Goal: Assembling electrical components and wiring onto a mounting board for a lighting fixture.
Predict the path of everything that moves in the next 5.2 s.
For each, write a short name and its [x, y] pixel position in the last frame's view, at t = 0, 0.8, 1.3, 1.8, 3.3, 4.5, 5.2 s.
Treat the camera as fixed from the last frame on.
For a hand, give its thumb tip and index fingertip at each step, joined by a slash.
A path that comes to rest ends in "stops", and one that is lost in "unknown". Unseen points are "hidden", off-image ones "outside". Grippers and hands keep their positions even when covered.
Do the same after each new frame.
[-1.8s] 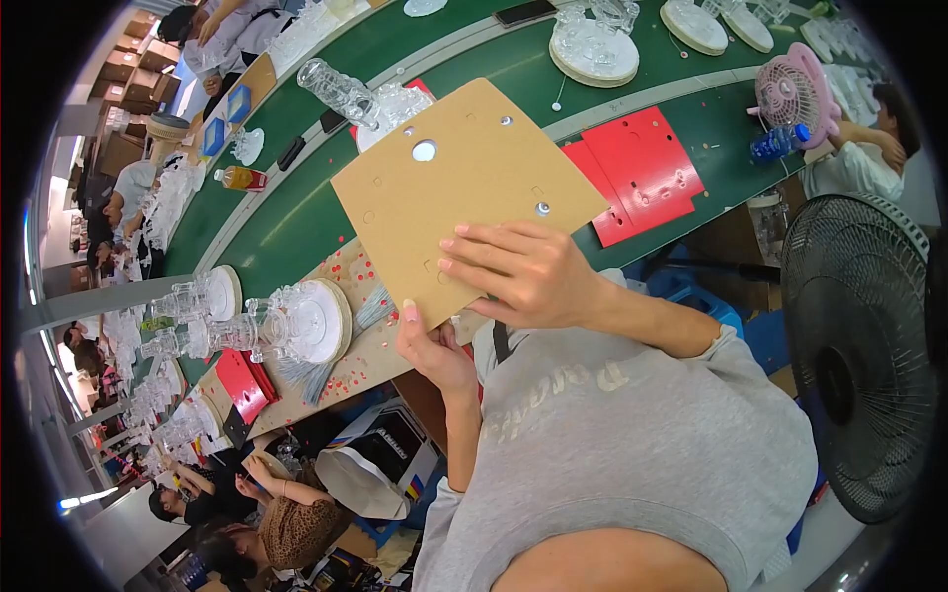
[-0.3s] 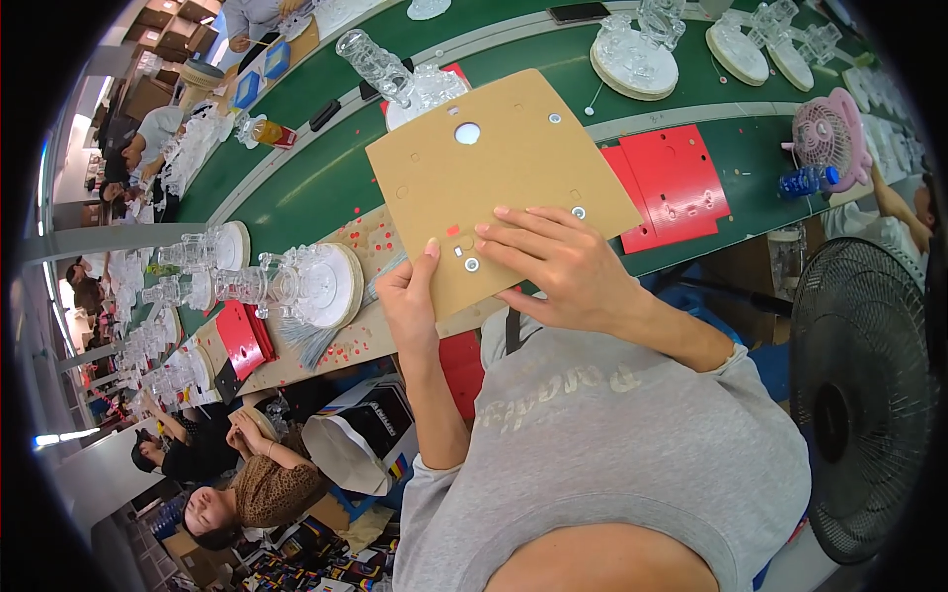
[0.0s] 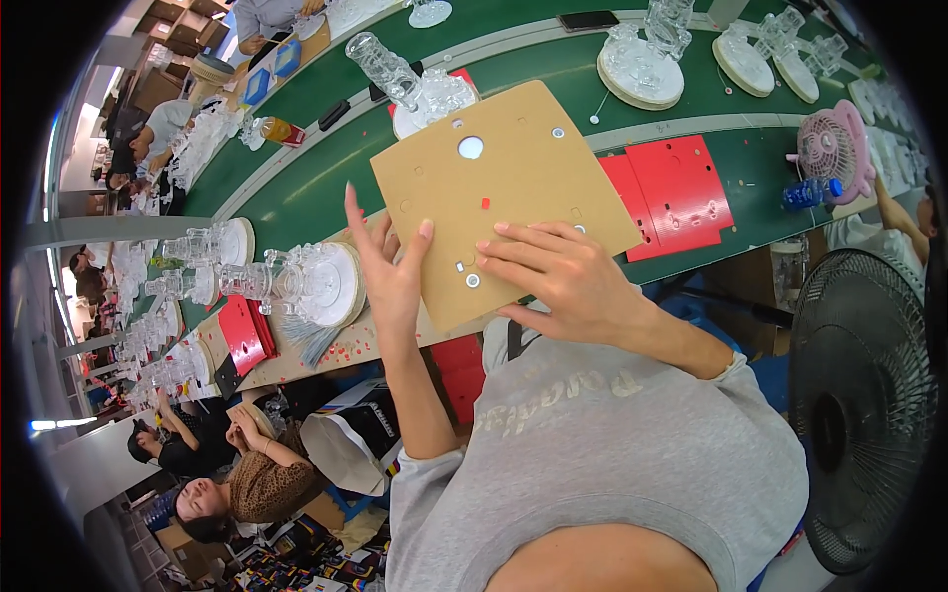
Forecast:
brown cardboard mounting board: [499, 198] [504, 222] [502, 219] [499, 218] [461, 215] [473, 199] [474, 211]
left hand: [416, 218]/[378, 191] [433, 216]/[401, 179] [562, 295]/[525, 213] [564, 286]/[534, 207] [491, 280]/[477, 221] [497, 286]/[495, 227] [516, 294]/[529, 238]
right hand: [508, 306]/[484, 261] [532, 195]/[532, 119] [535, 196]/[532, 126] [549, 185]/[540, 115] [528, 78]/[516, 77] [609, 115]/[615, 109] [587, 220]/[552, 203]

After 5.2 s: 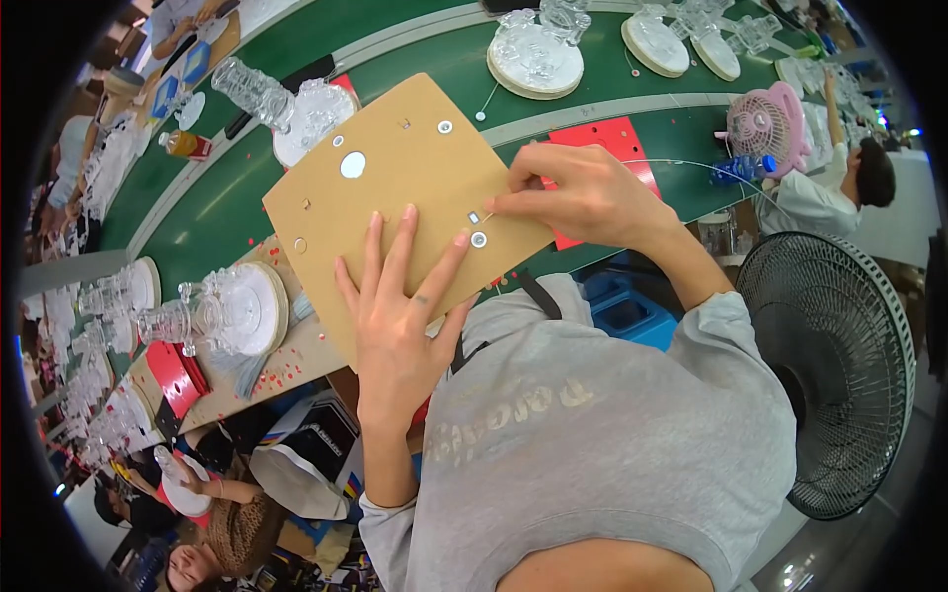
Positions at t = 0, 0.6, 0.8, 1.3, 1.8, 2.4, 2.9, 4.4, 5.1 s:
thin silver tie wire: [659, 161] [627, 123] [648, 126] [645, 135] [616, 122] [650, 136] [655, 142] [588, 139] [592, 140]
left hand: [456, 302]/[468, 240] [467, 305]/[481, 236] [472, 314]/[484, 245] unknown
right hand: [530, 215]/[493, 201] [544, 216]/[507, 207] [537, 232]/[504, 216] [543, 232]/[514, 209] [546, 218]/[516, 202] [543, 229]/[512, 208] [536, 225]/[513, 204] [535, 218]/[507, 197] [535, 279]/[504, 199]

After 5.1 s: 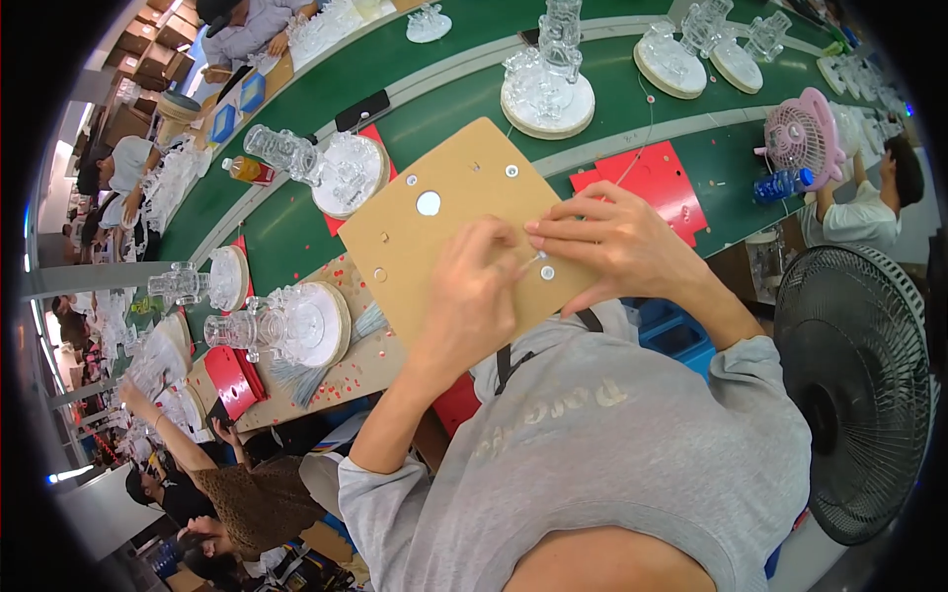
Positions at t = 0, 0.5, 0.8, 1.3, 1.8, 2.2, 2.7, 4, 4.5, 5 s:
brown cardboard mounting board: [462, 244] [491, 248] [484, 268] [491, 269] [486, 260] [485, 257] [489, 256] [485, 252] [488, 254] [493, 251]
thin silver tie wire: [619, 179] [602, 242] [597, 250] [600, 252] [597, 239] [594, 243] [600, 248] [596, 241] stops
left hand: [518, 276]/[512, 267] [480, 327]/[465, 332] [465, 344]/[424, 300] [470, 339]/[400, 280] [472, 339]/[394, 267] [467, 336]/[396, 259] [470, 338]/[399, 257] [467, 342]/[406, 259] [468, 338]/[401, 260] [470, 328]/[463, 325]
right hand: [572, 309]/[541, 238] [526, 339]/[501, 306] [532, 324]/[502, 325] [530, 330]/[493, 335] [539, 329]/[497, 316] [529, 333]/[488, 316] [532, 338]/[492, 320] [531, 327]/[500, 310] [529, 326]/[502, 311] [521, 324]/[499, 314]

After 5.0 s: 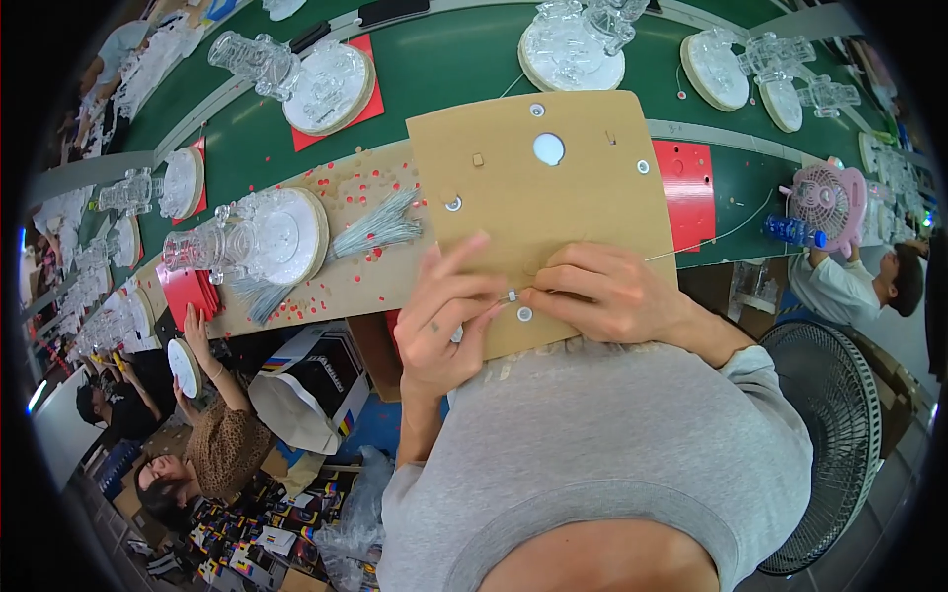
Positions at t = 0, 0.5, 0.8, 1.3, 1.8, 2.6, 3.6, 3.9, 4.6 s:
brown cardboard mounting board: [544, 222] [537, 221] [537, 223] [530, 219] [527, 226] [540, 258] [539, 253] stops
thin silver tie wire: [664, 255] [656, 257] [658, 258] [656, 256] [653, 267] [684, 283] [661, 290] stops
left hand: [494, 299]/[492, 298] [485, 304]/[478, 315] [482, 303]/[476, 317] [470, 304]/[461, 317] [474, 247]/[466, 258] [537, 254]/[568, 206] [548, 249]/[566, 191] [552, 253]/[576, 199] [552, 252]/[573, 197]
right hand: [553, 309]/[536, 296] [551, 305]/[540, 301] [550, 309]/[529, 300] [541, 313]/[513, 299] [528, 327]/[501, 314] [823, 167]/[817, 123] [623, 210]/[607, 194] [624, 212]/[610, 188] [625, 207]/[608, 185]

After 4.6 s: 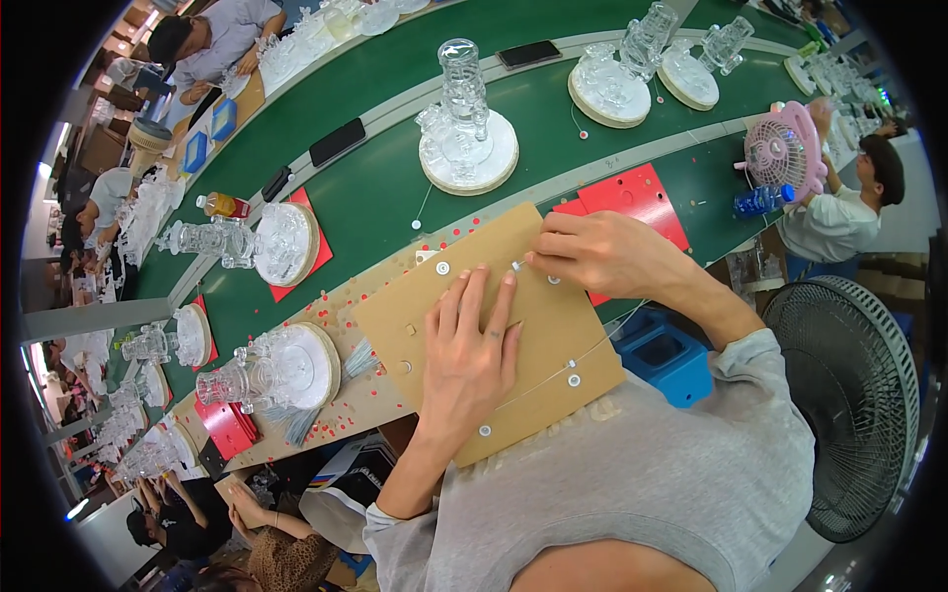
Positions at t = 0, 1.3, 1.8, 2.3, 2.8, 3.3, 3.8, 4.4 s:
thin silver tie wire: [616, 329] [602, 339] [568, 360] [599, 345] [585, 275] [588, 270] [606, 327] [602, 323]
left hand: [510, 329]/[508, 277] [509, 274]/[501, 270] [420, 327]/[408, 336] [422, 329]/[365, 268] [420, 309]/[376, 273] [428, 326]/[370, 263] [426, 324]/[365, 263] [426, 318]/[373, 257]
right hand: [561, 266]/[538, 253] [553, 284]/[540, 267] [552, 288]/[546, 270] [470, 316]/[431, 314] [489, 357]/[455, 377] [489, 315]/[449, 308] [495, 307]/[446, 306] [500, 303]/[455, 301]

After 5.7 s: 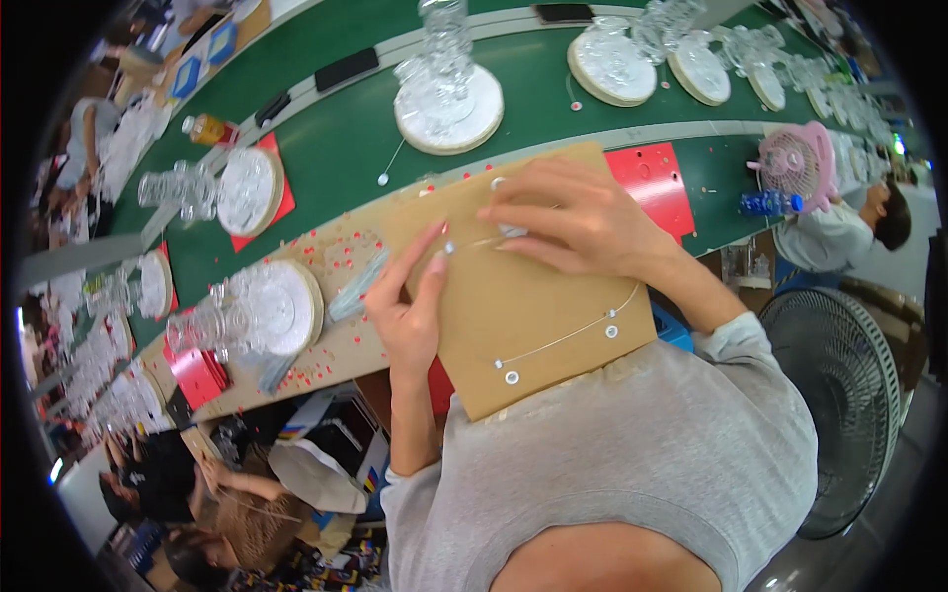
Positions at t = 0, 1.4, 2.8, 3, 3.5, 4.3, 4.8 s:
brown cardboard mounting board: [526, 281] [518, 256] [522, 285] [506, 278] [497, 275] [515, 247] [505, 310]
thin silver tie wire: [633, 293] [602, 247] [601, 269] [588, 268] [578, 257] [501, 292] [574, 334]
left hand: [438, 269]/[424, 219] [397, 257]/[397, 256] [433, 228]/[452, 237] [411, 231]/[430, 245] [386, 240]/[407, 255] [438, 292]/[415, 238] [456, 263]/[461, 237]
right hand: [515, 235]/[492, 213] [596, 262]/[599, 214] [605, 309]/[615, 282] [591, 318]/[600, 283] [574, 317]/[583, 273] [479, 205]/[463, 150] [543, 247]/[528, 215]

